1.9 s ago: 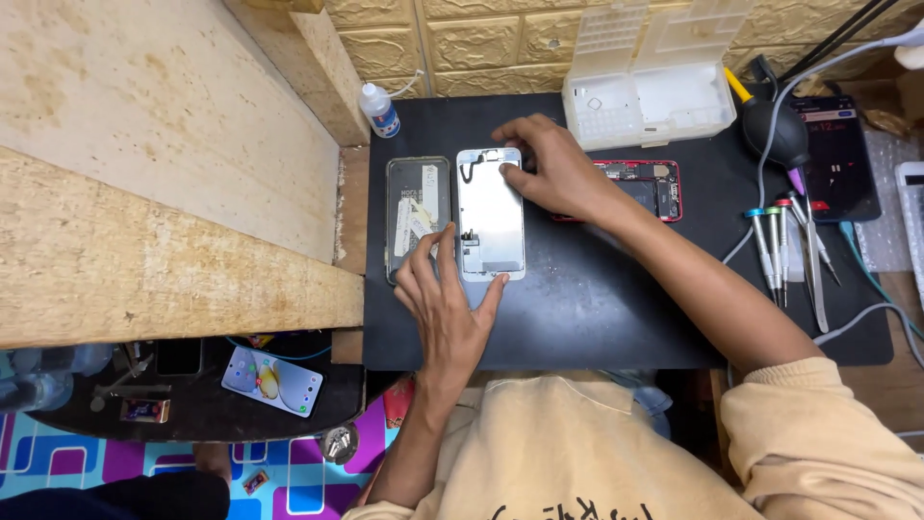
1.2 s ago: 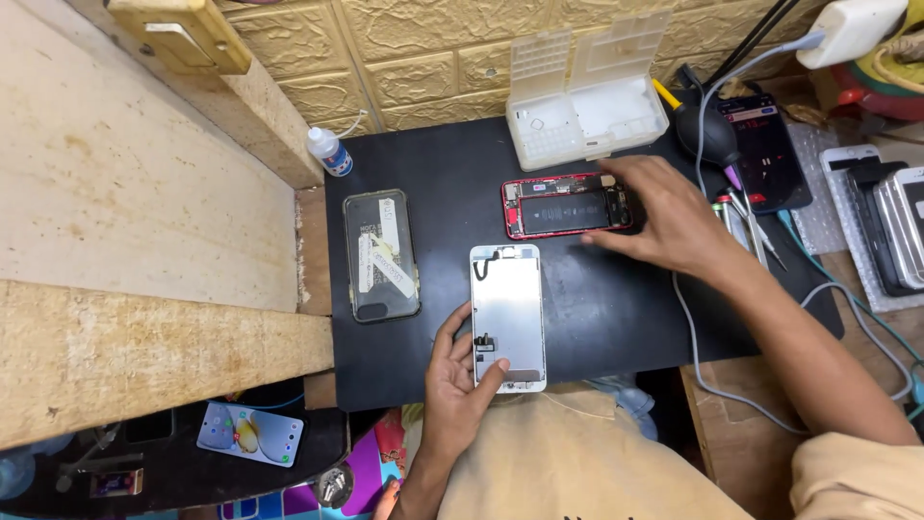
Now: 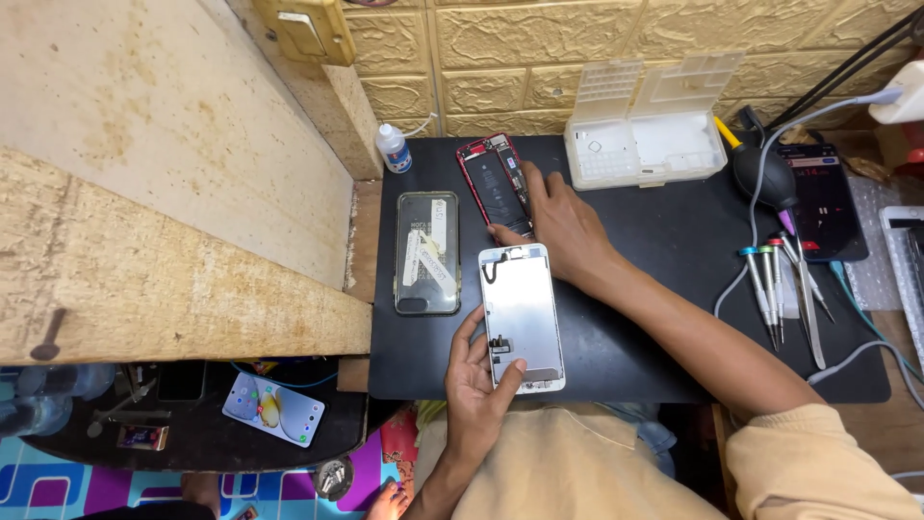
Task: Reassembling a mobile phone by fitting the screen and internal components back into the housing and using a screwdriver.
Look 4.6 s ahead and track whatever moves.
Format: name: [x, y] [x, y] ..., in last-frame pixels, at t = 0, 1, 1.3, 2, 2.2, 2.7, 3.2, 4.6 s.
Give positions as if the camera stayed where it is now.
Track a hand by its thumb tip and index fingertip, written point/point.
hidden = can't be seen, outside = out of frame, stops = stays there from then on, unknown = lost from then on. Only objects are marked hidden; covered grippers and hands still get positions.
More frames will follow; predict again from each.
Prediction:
white phone screen assembly: [521, 318] [588, 285] stops
red-capped screwdriver: [778, 285] [778, 285] [778, 285] [795, 264] [785, 268] [784, 278] [766, 265] [782, 261]
left hand: [521, 360]/[483, 307] [593, 326]/[554, 265] [602, 337]/[559, 271] [584, 317]/[574, 266] [604, 328]/[572, 264] [597, 328]/[565, 267] [600, 335]/[567, 268] [599, 352]/[566, 268]
right hand: [489, 230]/[524, 167] [635, 324]/[619, 281] [640, 328]/[626, 280] [763, 282]/[786, 279] [756, 284]/[785, 280] [758, 281]/[792, 279] [756, 268]/[751, 276] [775, 265]/[781, 276]

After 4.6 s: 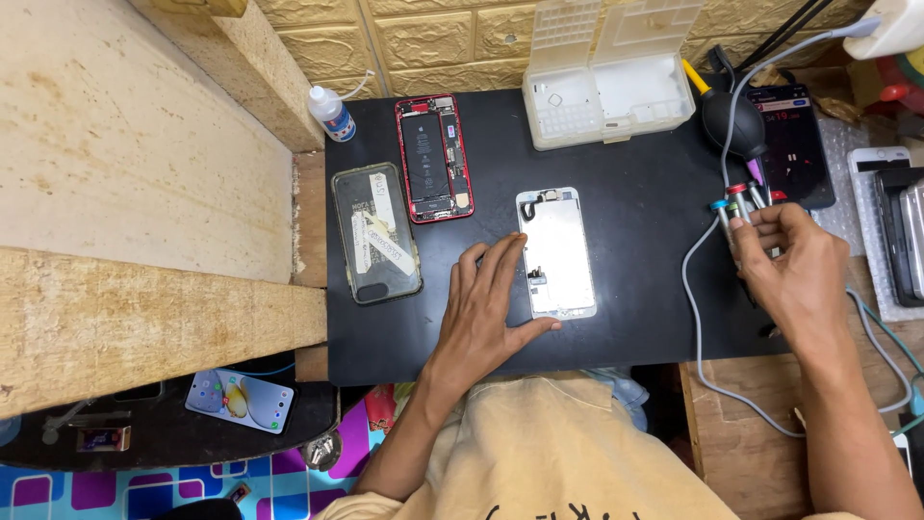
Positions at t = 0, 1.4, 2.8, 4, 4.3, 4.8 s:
white phone screen assembly: [556, 254] [556, 254] [418, 265] [384, 272] [381, 273] [375, 272]
red phone housing: [435, 157] [435, 157] [428, 156] [438, 155] [437, 153] [520, 220]
red-capped screwdriver: [746, 217] [746, 226] [750, 238] stops
left hand: [561, 324]/[523, 238] [557, 325]/[520, 243] [379, 304]/[372, 260] [361, 298]/[336, 258] [368, 305]/[333, 265] [355, 309]/[332, 261]
right hand: [739, 220]/[746, 230] [739, 233]/[757, 234] [414, 166]/[463, 145] [414, 175]/[473, 134] [423, 206]/[473, 123] [543, 277]/[522, 187]

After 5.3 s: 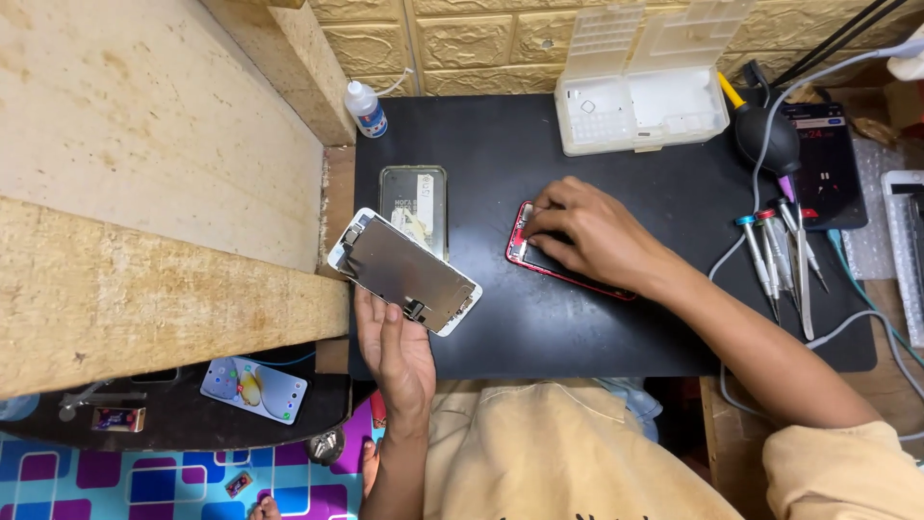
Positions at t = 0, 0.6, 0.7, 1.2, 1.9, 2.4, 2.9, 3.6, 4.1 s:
white phone screen assembly: [404, 272] [419, 260] [437, 242] [483, 231] [477, 233] [478, 234] [482, 232] [482, 237] [489, 237]
red-capped screwdriver: [780, 256] [780, 256] [780, 256] [821, 205] [571, 196] [581, 185] [759, 76] [700, 92] [834, 195]
left hand: [394, 304]/[360, 262] [402, 304]/[380, 256] [415, 282]/[398, 230] [447, 250]/[443, 215] [435, 257]/[432, 222] [436, 258]/[432, 222] [444, 251]/[441, 217] stops
right hand: [535, 244]/[534, 239] [832, 219]/[824, 214] [829, 239]/[824, 240] [811, 210]/[817, 213] [561, 207]/[562, 188] [569, 201]/[572, 182] [736, 88]/[757, 74] [678, 104]/[700, 100] [820, 219]/[825, 196]

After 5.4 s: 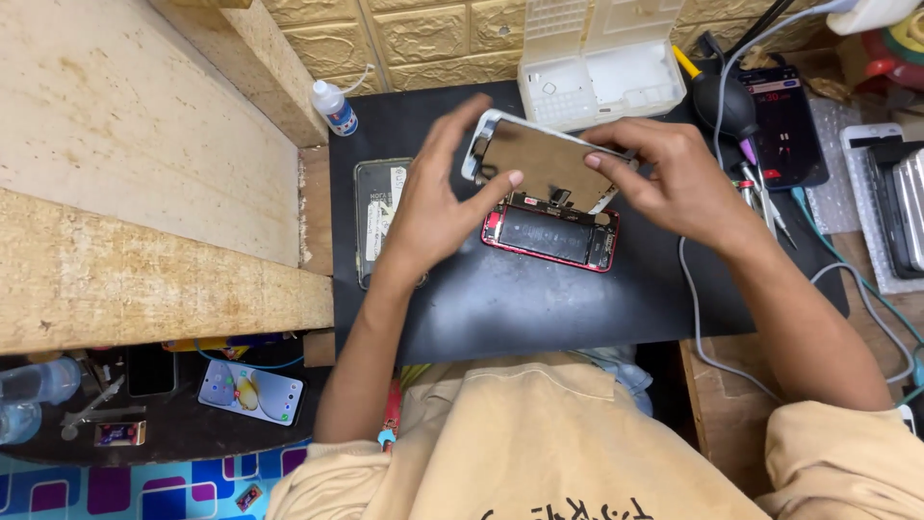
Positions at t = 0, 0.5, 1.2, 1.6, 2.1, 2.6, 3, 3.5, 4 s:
white phone screen assembly: [543, 165] [513, 151] [541, 168] [541, 172] [547, 177] stops
left hand: [523, 182]/[488, 96] [464, 148]/[458, 131] [497, 174]/[488, 159] [501, 176]/[493, 164] [507, 178]/[501, 163] stops
right hand: [591, 159]/[576, 143] [580, 271]/[590, 186] [586, 226]/[582, 209] [576, 218]/[569, 207] [576, 222]/[571, 212] [575, 222]/[570, 213] [575, 221]/[570, 212] [572, 221]/[569, 212] [560, 245]/[562, 213]

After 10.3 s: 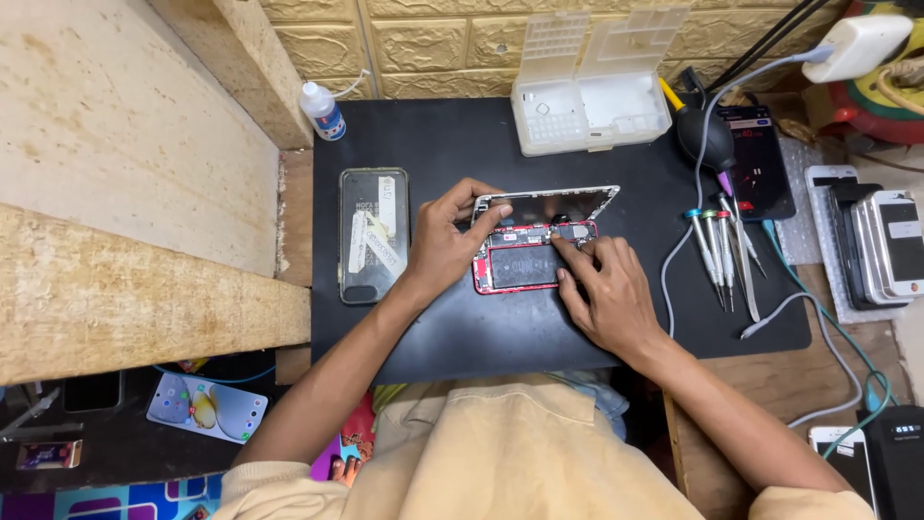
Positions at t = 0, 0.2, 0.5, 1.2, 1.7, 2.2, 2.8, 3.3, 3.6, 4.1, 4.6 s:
right hand: [562, 271]/[554, 243] [562, 270]/[554, 239] [560, 272]/[554, 241] [559, 272]/[552, 236] [511, 258]/[503, 246] [495, 244]/[490, 239] [492, 246]/[486, 242] [490, 247]/[488, 243] [490, 247]/[488, 243] [487, 250]/[486, 244] [496, 247]/[491, 236]

